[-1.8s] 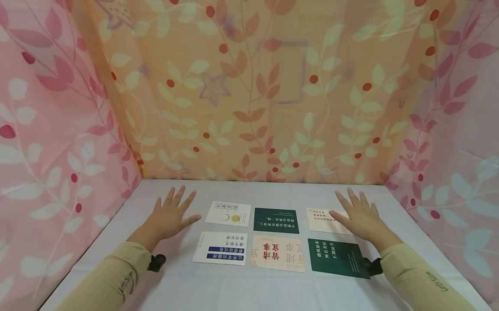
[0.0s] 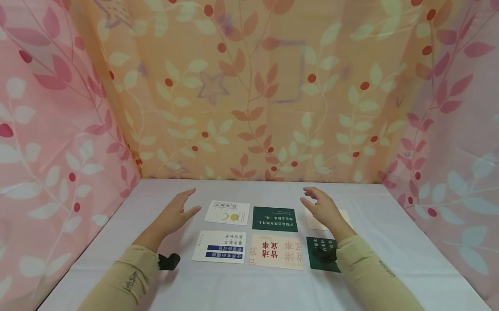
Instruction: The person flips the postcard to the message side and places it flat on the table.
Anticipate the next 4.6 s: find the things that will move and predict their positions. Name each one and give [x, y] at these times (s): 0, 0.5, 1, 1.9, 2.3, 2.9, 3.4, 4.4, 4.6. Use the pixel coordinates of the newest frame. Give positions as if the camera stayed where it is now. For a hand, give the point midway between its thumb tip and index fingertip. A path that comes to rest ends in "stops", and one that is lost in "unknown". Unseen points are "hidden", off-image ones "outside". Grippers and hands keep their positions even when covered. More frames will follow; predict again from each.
left hand: [196, 199] [194, 198] [194, 201] [196, 206] [197, 207] [199, 209] [200, 209] [203, 211] [203, 211]
right hand: [301, 195] [284, 200] [269, 204] [253, 210] [249, 213] [247, 215] stops

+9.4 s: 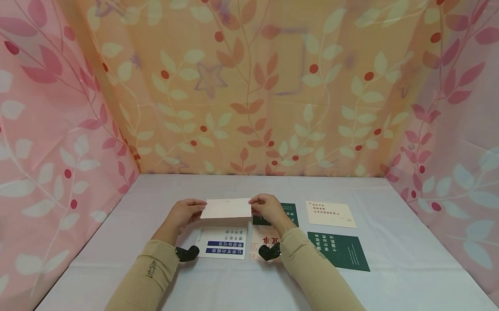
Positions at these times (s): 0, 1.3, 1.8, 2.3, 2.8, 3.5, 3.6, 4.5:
right hand: [249, 205] [248, 207] [246, 208] [246, 210] [247, 213] [246, 216] stops

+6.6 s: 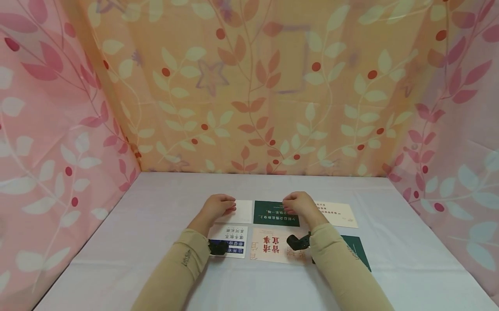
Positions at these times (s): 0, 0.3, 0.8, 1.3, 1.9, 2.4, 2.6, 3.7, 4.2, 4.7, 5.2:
left hand: [232, 202] [238, 202] [247, 205] [250, 207] stops
right hand: [283, 202] [289, 202] [298, 204] [299, 207] stops

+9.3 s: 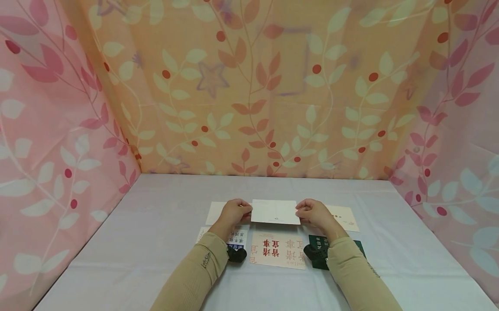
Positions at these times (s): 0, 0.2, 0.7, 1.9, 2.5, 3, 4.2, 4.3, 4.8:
left hand: [251, 209] [251, 210] [251, 211] [251, 212] [251, 211] [252, 209] [275, 206] [277, 207] [292, 208]
right hand: [296, 212] [297, 211] [297, 212] [296, 216] [297, 215] [298, 215] [321, 211] [324, 211] [342, 212]

